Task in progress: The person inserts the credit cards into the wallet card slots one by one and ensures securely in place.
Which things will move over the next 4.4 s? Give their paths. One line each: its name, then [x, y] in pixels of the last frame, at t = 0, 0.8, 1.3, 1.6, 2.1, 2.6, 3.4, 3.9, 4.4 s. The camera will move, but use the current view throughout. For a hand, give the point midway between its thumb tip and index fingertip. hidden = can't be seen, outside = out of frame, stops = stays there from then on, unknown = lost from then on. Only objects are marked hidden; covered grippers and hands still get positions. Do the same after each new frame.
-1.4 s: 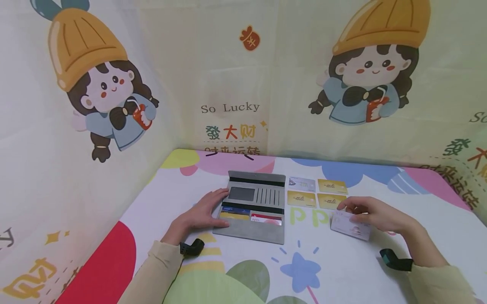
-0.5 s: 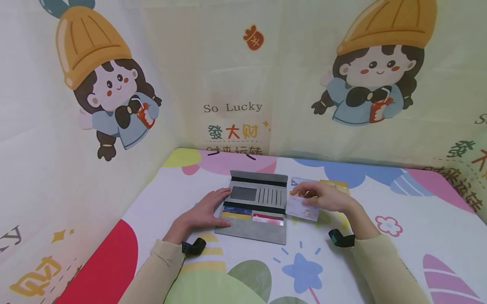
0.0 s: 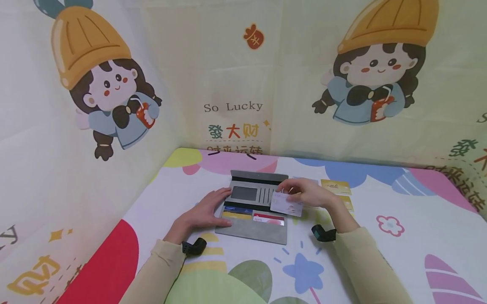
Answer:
pale lilac-white card: [286, 204] [271, 207] [270, 208] [270, 209] [270, 209] [269, 210] stops
right hand: [282, 197] [266, 199] [266, 201] [266, 203] [265, 204] [264, 206] [268, 209] [268, 213] [267, 215]

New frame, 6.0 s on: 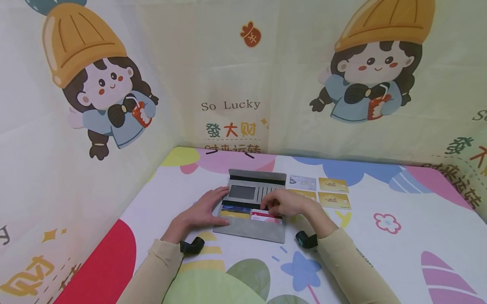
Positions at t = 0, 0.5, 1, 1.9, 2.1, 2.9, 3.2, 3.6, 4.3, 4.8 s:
gold credit card: [308, 195] [308, 195] [308, 195] [308, 195] [308, 195] [302, 197] [302, 197] [299, 197] [298, 195] [296, 193]
right hand: [265, 213] [269, 204] [288, 193] [315, 197] [314, 199] [313, 201] [313, 200] [310, 199] [308, 196] [306, 193]

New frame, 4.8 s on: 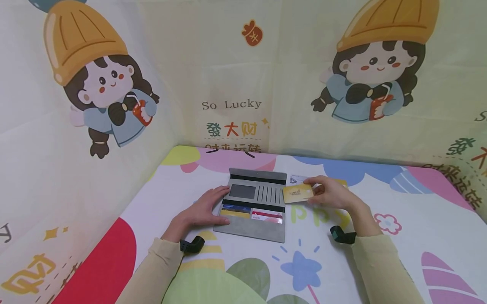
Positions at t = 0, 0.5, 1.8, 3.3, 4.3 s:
gold credit card: [298, 193] [295, 195] [292, 196] [284, 196] [282, 195]
right hand: [307, 193] [304, 196] [301, 200] [286, 198] [284, 198]

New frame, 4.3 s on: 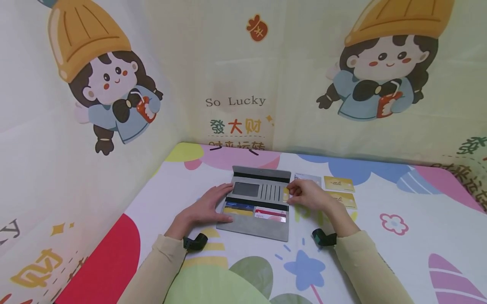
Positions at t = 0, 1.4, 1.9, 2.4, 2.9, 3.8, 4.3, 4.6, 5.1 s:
right hand: [288, 197] [318, 193] [332, 199] [341, 199] [348, 200] stops

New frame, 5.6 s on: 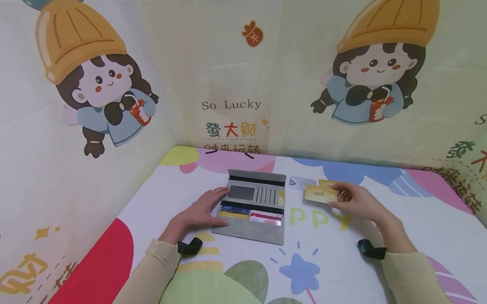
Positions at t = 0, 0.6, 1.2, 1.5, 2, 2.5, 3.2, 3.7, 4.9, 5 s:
gold credit card: [320, 194] [305, 192] [293, 192] [288, 191] [290, 194] [289, 195] stops
right hand: [333, 199] [315, 196] [303, 195] [298, 194] [299, 195] [298, 197] [298, 198] [298, 197] [292, 200] [292, 200]

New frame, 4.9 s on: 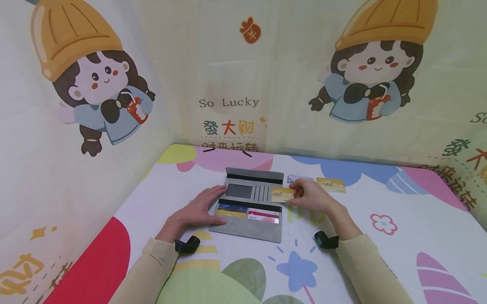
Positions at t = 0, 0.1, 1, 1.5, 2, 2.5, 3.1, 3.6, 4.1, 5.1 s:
right hand: [289, 198] [290, 198] [290, 199] [285, 199] [281, 199] [279, 198] [277, 198] [275, 198] [276, 197] [304, 180]

